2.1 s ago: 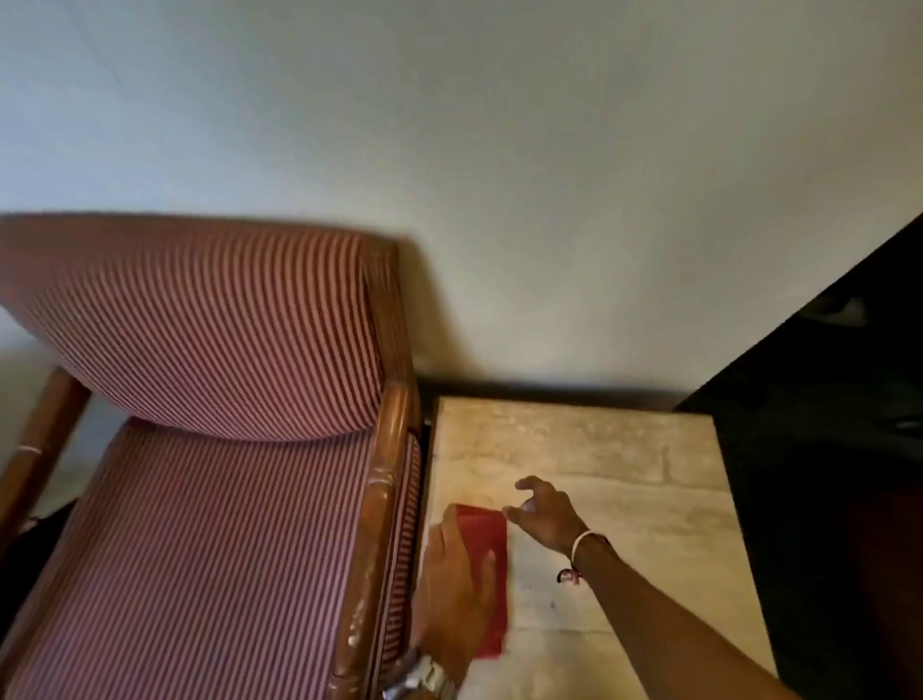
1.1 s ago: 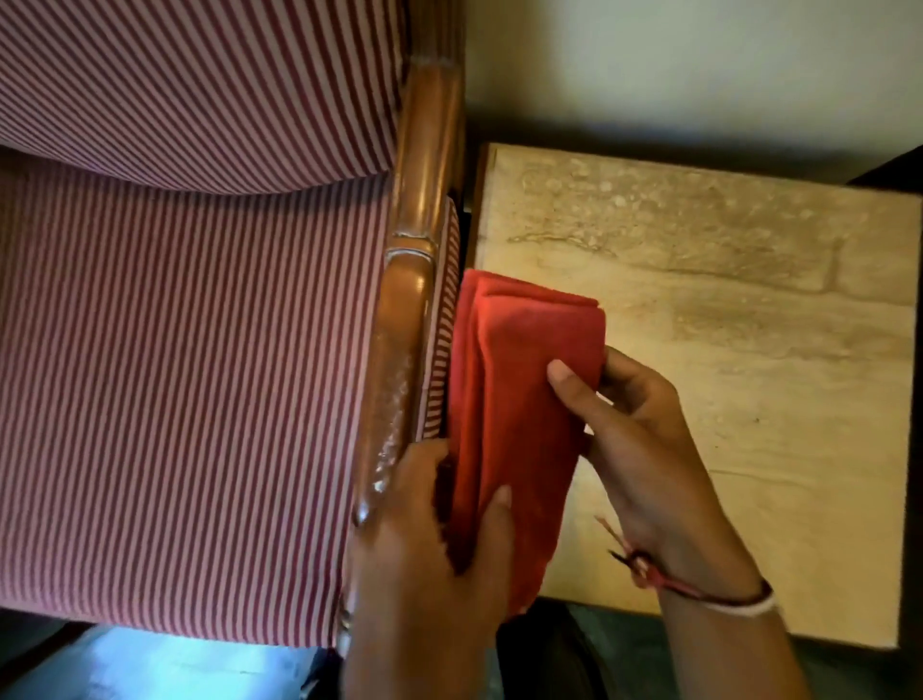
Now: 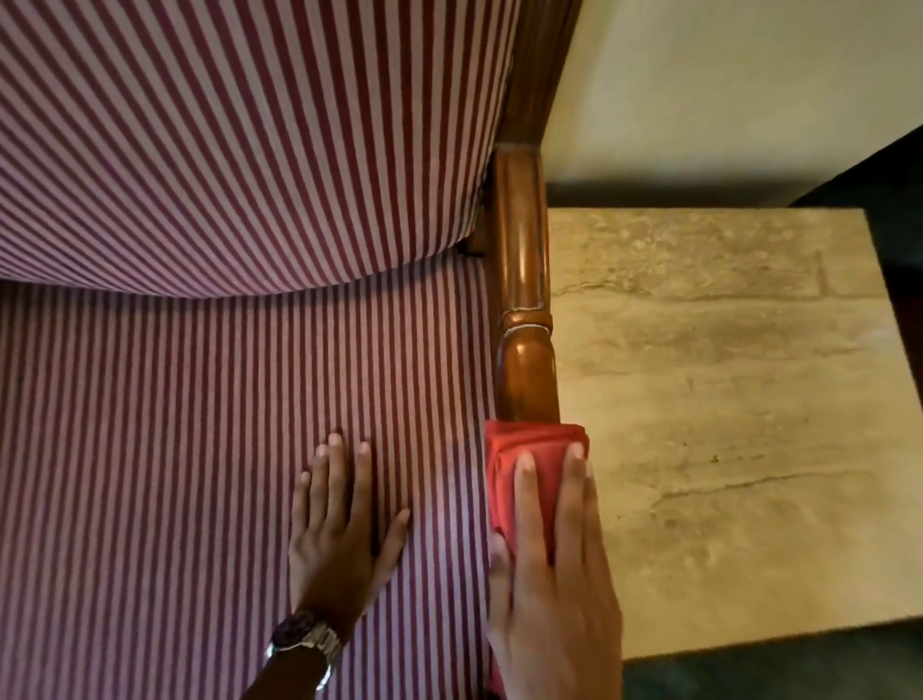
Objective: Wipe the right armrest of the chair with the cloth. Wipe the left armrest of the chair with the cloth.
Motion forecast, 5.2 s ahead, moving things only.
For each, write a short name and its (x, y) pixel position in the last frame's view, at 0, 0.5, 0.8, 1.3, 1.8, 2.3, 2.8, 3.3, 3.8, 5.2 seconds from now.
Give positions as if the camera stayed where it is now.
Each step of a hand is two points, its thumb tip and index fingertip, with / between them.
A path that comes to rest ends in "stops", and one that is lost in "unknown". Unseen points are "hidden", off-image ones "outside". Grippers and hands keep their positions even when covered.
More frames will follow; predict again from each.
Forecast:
folded red cloth: (538, 556) (540, 508) (536, 475) (539, 432) (539, 405) (532, 372) (531, 380) (538, 401) (543, 386) outside
left hand: (399, 510)/(355, 448) (399, 506)/(353, 447) (397, 505)/(352, 447) (395, 502)/(353, 445) (393, 502)/(350, 447) (399, 509)/(361, 449) (400, 509)/(360, 448) (400, 509)/(362, 448) (403, 510)/(365, 448) outside
right hand: (492, 544)/(525, 458) (492, 478)/(531, 402) (485, 460)/(520, 388) (493, 420)/(524, 349) (490, 391)/(519, 321) (481, 361)/(504, 283) (482, 368)/(512, 288) (487, 381)/(519, 305) (489, 376)/(526, 291) outside

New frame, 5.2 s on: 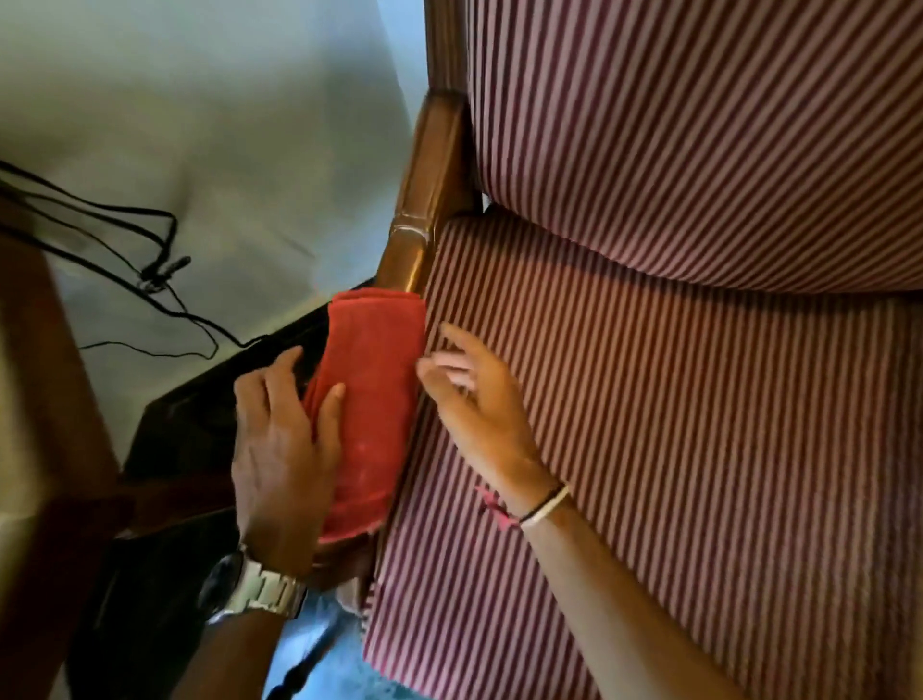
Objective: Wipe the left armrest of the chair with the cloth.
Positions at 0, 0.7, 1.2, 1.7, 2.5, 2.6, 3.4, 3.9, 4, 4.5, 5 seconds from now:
folded red cloth: (361, 411) (407, 243) (406, 253) (409, 240) (382, 349) (374, 366) (412, 228) (405, 255) (399, 271) (406, 262) (407, 252)
left hand: (334, 390)/(294, 360) (445, 226)/(425, 164) (441, 244)/(435, 178) (445, 228)/(433, 162) (423, 353)/(415, 287) (418, 371)/(409, 300) (458, 248)/(441, 168) (446, 259)/(441, 192) (434, 282)/(429, 216) (436, 274)/(437, 208) (435, 264)/(435, 195)
right hand: (427, 362)/(438, 326) (500, 431)/(526, 382) stops

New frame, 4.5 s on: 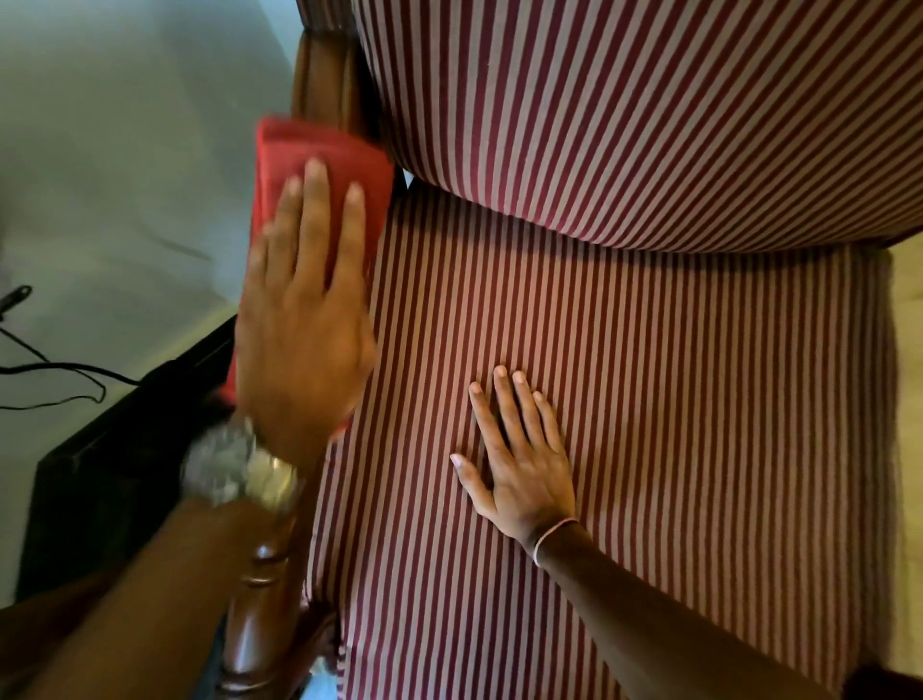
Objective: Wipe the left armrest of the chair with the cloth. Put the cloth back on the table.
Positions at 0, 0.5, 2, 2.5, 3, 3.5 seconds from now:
folded red cloth: (310, 274) (309, 261) (384, 455) outside outside outside
left hand: (354, 284)/(340, 197) (350, 271)/(334, 180) (366, 510)/(307, 443) outside outside outside
right hand: (461, 448)/(485, 386) (460, 447)/(484, 386) (442, 370)/(426, 336) outside outside outside

